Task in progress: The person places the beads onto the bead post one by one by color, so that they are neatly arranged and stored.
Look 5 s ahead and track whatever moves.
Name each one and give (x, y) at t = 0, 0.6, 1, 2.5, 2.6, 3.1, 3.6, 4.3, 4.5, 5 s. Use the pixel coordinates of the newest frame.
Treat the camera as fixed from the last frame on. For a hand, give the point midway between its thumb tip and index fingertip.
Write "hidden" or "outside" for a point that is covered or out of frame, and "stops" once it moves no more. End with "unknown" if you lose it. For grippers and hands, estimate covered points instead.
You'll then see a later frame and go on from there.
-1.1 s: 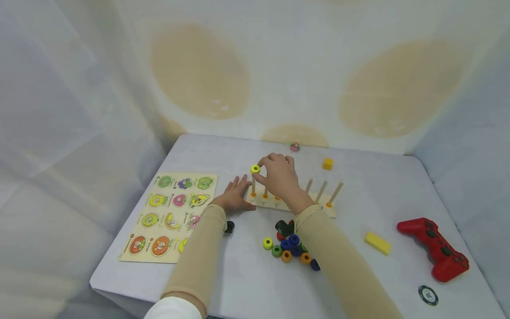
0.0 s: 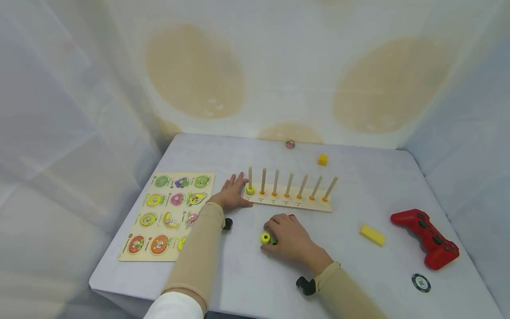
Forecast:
yellow bead: (265, 237) (266, 231) (260, 168) (250, 186) stops
red bead: (278, 230) (278, 230) (278, 230) (278, 230) (278, 230) (279, 212) (266, 167) (264, 169) (263, 174) (262, 192)
right hand: (265, 235) (268, 232) (262, 171) (278, 217) (277, 226) (278, 212) (267, 170) (268, 170) (268, 169) (289, 169)

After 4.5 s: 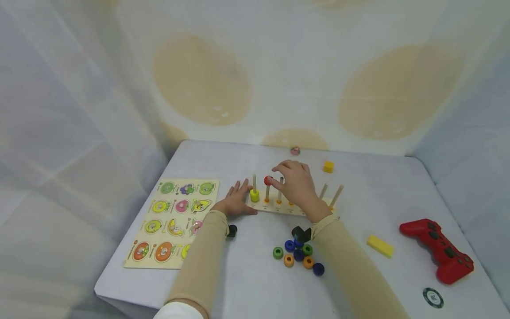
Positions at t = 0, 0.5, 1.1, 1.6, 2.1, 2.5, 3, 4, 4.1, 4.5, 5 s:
red bead: (268, 181) (267, 199) stops
red bead: (297, 228) (297, 228) (298, 231) (290, 219) (271, 175) (267, 185) (267, 193) stops
green bead: (278, 253) (278, 253) (278, 253) (278, 253) (278, 253) (278, 253) (278, 253) (280, 249) (280, 247) (288, 193) (282, 180)
right hand: (272, 176) (293, 176) (298, 234) (289, 221) (271, 177) (271, 175) (283, 188) (278, 251) (279, 248) (285, 197) (282, 176)

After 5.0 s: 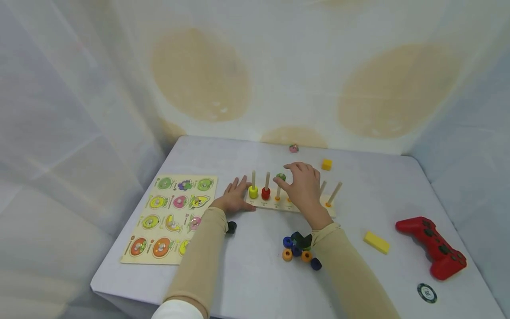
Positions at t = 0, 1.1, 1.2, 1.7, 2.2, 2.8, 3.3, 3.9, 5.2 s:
green bead: (280, 177) (278, 197) stops
green bead: (306, 245) (306, 245) (306, 245) (307, 240) (290, 178) (278, 192) stops
dark purple bead: (295, 248) (295, 248) (295, 248) (295, 248) (295, 248) (295, 248) (295, 248) (293, 245) (297, 174)
right hand: (281, 173) (307, 244) (306, 244) (307, 239) (291, 179) (287, 169) (302, 207) (291, 242) (296, 174)

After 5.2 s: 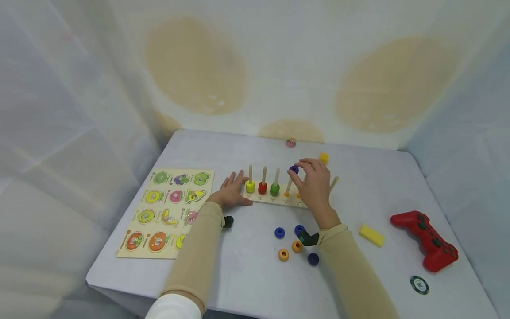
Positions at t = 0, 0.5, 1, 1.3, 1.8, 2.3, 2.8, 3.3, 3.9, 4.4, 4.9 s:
dark purple bead: (293, 169) (287, 193) stops
dark purple bead: (313, 259) (313, 259) (313, 259) (313, 259) (321, 241) (297, 173) (294, 170) (288, 188) stops
orange bead: (297, 246) (297, 246) (297, 246) (297, 246) (297, 246) (297, 246) (297, 246) (297, 246) (297, 246) (298, 247) (321, 194)
right hand: (293, 169) (311, 171) (305, 222) (310, 251) (320, 241) (298, 174) (294, 171) (301, 175) (297, 245) (301, 249) (322, 199)

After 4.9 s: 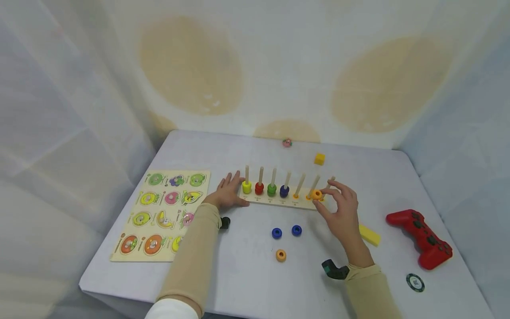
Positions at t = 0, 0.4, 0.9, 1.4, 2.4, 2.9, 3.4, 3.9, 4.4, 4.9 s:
orange bead: (317, 194) (307, 174) (296, 195) stops
orange bead: (280, 255) (280, 255) (280, 255) (280, 255) (299, 207) (305, 172) (297, 191) stops
blue bead: (296, 230) (296, 230) (296, 230) (296, 230) (296, 230) (296, 230) (296, 230) (296, 230) (297, 231) (309, 217)
right hand: (318, 199) (310, 178) (308, 182) (290, 232) (297, 210) (305, 173) (305, 174) (304, 212) (296, 233) (309, 218)

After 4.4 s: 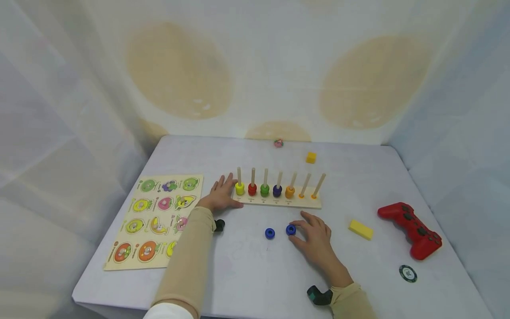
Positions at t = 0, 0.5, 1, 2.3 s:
blue bead: (291, 229) (302, 215) (312, 171) (302, 195)
right hand: (291, 231) (303, 216) (312, 174) (266, 234)

